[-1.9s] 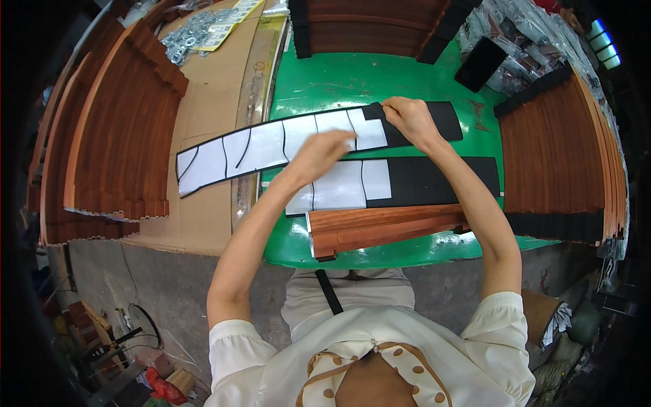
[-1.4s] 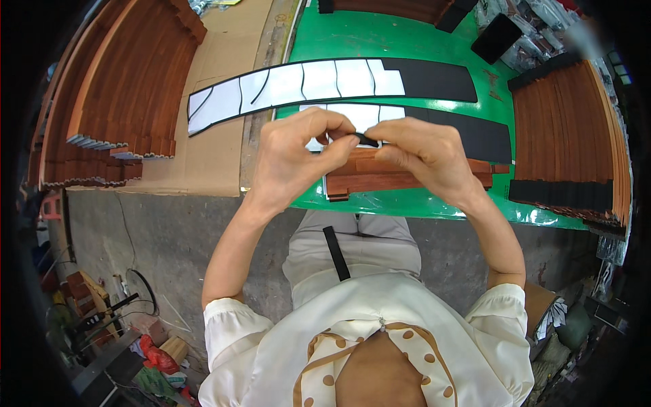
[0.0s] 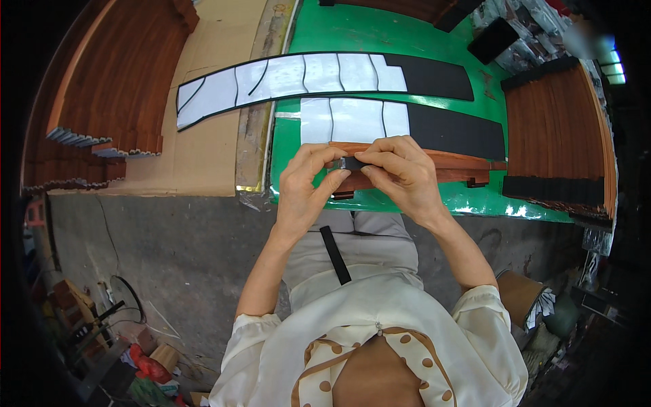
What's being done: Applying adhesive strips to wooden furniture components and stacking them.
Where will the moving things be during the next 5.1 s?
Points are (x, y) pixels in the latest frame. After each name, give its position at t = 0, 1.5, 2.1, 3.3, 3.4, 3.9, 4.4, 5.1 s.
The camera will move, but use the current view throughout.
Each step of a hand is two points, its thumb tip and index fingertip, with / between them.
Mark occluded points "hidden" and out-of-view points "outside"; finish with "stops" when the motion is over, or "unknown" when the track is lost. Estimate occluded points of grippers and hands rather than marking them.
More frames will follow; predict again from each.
narrow black adhesive foam strip: hidden (385, 150) (446, 106) (480, 194) (483, 197) (494, 190) (483, 165) (482, 165)
left hand: (346, 175)/(341, 154) (351, 144)/(369, 134) (400, 119)/(407, 102) (463, 199)/(476, 190) (464, 200)/(476, 190) (475, 198)/(485, 171) (474, 170)/(474, 160) (474, 171)/(474, 159)
right hand: (368, 172)/(361, 155) (392, 153)/(380, 146) (456, 104)/(448, 102) (496, 204)/(506, 185) (487, 208)/(501, 192) (496, 195)/(503, 185) (490, 173)/(489, 162) (487, 171)/(487, 160)

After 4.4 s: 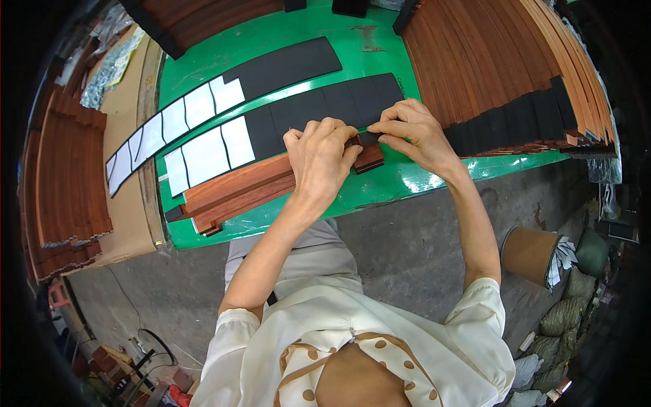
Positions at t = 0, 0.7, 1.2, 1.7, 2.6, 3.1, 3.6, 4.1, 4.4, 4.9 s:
reddish wood-grain furniture rail: (273, 176) (273, 176) (273, 176) (277, 178) (246, 183) (209, 197) (209, 197) (209, 197) hidden hidden
reddish wood-grain furniture rail: hidden hidden hidden hidden (35, 177) (35, 177) (37, 168) (154, 162) (233, 199) (209, 188)
short black adhesive foam pad: (174, 214) (174, 214) (174, 214) (174, 214) (194, 226) hidden hidden hidden hidden hidden
narrow black adhesive foam strip: (368, 137) (366, 138) (367, 136) (382, 134) (373, 150) hidden hidden hidden hidden hidden
left hand: (357, 149)/(351, 136) (357, 149)/(350, 136) (360, 144)/(349, 136) (357, 147)/(363, 135) (190, 223)/(185, 211) (167, 233)/(153, 217) (46, 191)/(35, 188) (151, 210)/(150, 174) (194, 209)/(207, 192) (170, 189)/(174, 165)
right hand: (382, 143)/(374, 130) (379, 142)/(370, 129) (378, 143)/(369, 130) (374, 132)/(379, 111) (405, 137)/(400, 126) (426, 157)/(424, 133) (387, 136)/(377, 131) (234, 174)/(199, 166) (282, 183)/(262, 174) (272, 159)/(253, 131)

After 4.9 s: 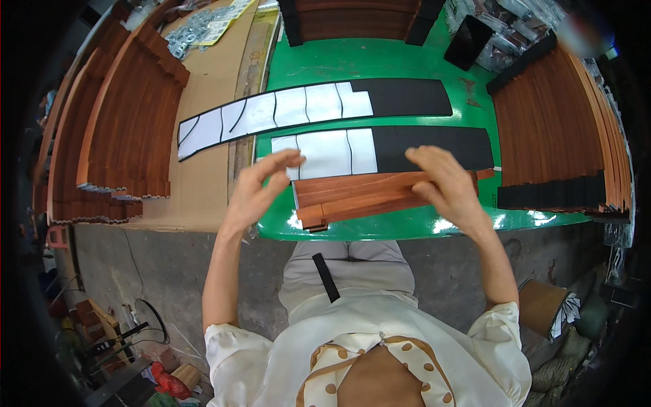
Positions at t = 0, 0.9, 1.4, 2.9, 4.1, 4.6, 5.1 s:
reddish wood-grain furniture rail: (387, 199) (387, 199) (387, 199) (387, 199) (400, 196) stops
short black adhesive foam pad: (360, 86) (360, 86) (338, 126) (312, 213) (314, 213) (308, 215) (308, 215)
narrow black adhesive foam strip: hidden hidden hidden hidden hidden (376, 140) (386, 129)
left hand: (298, 179)/(301, 156) (350, 142)/(354, 125) (333, 131)/(329, 128) (311, 221)/(304, 203) (299, 222)/(299, 206) (339, 175)/(360, 158) (338, 175)/(358, 157)
right hand: (413, 182)/(409, 155) (374, 88)/(373, 87) (358, 138)/(354, 130) (332, 218)/(321, 202) (393, 172)/(383, 150) (391, 150)/(371, 143) (399, 139)/(398, 125)

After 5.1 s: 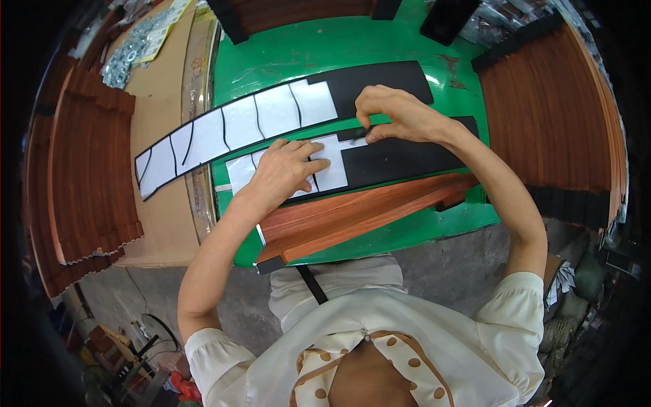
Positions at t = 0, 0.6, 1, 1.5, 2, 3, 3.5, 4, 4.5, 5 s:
reddish wood-grain furniture rail: (371, 218) (371, 218) (371, 218) (371, 218) (371, 218) (371, 218) (371, 218) (378, 218) (379, 204) (364, 229)
short black adhesive foam pad: (270, 266) (270, 266) (270, 266) (270, 266) (270, 266) (270, 266) (270, 266) (270, 266) (272, 267) (285, 257)
narrow black adhesive foam strip: (352, 133) (423, 210) (446, 253) (471, 211) (457, 175) (457, 176) (455, 176) (469, 172) (464, 165) hidden
left hand: (305, 186)/(325, 164) (394, 229)/(409, 225) (425, 259)/(434, 257) (450, 228)/(456, 201) (447, 186)/(444, 172) (452, 186)/(445, 175) (449, 185)/(446, 176) (446, 187)/(459, 176) (364, 252)/(369, 236) (270, 248)/(262, 238)
right hand: (369, 143)/(366, 126) (437, 207)/(417, 197) (447, 255)/(458, 237) (473, 218)/(479, 207) (465, 184)/(463, 172) (463, 180)/(461, 170) (461, 183)/(460, 168) (464, 166)/(465, 146) (482, 164)/(473, 154) (472, 184)/(474, 171)

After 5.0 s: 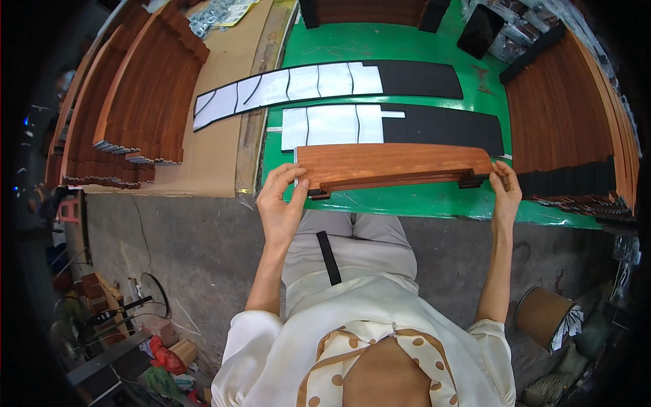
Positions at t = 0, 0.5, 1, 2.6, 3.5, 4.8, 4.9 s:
reddish wood-grain furniture rail: (395, 163) (357, 156) (357, 156) hidden hidden hidden hidden
reddish wood-grain furniture rail: (124, 66) (124, 66) (122, 70) (398, 154) stops
short black adhesive foam pad: hidden hidden (361, 62) (370, 64) (337, 74) (308, 166) (308, 166)
left hand: (303, 182)/(299, 170) (239, 163)/(224, 141) (121, 100)/(103, 95) (352, 115)/(361, 100) (336, 81)/(335, 76) (318, 179)/(311, 159) (318, 179)/(311, 159)
right hand: (494, 173)/(497, 162) (508, 166)/(507, 155) (464, 137)/(459, 134) (384, 76)/(380, 71) (357, 81)/(354, 77) (330, 173)/(322, 158) (330, 173)/(322, 158)

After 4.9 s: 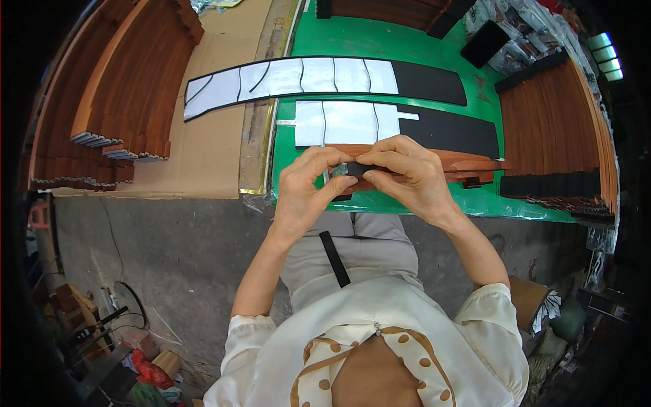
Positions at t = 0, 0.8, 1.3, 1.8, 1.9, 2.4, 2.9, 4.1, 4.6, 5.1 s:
narrow black adhesive foam strip: hidden (408, 109) (408, 109) (395, 114) (395, 115) (466, 112) hidden (494, 163) stops
left hand: (352, 181)/(345, 159) (348, 179)/(352, 166) (319, 133)/(325, 114) (376, 147)/(390, 141) (376, 147)/(390, 141) (391, 90)/(399, 81) (513, 180)/(507, 171) (484, 170)/(482, 158) stops
right hand: (369, 176)/(362, 159) (379, 182)/(373, 166) (440, 115)/(433, 97) (403, 117)/(403, 116) (403, 117)/(403, 115) (468, 111)/(461, 112) (516, 183)/(522, 175) (499, 169)/(499, 160) stops

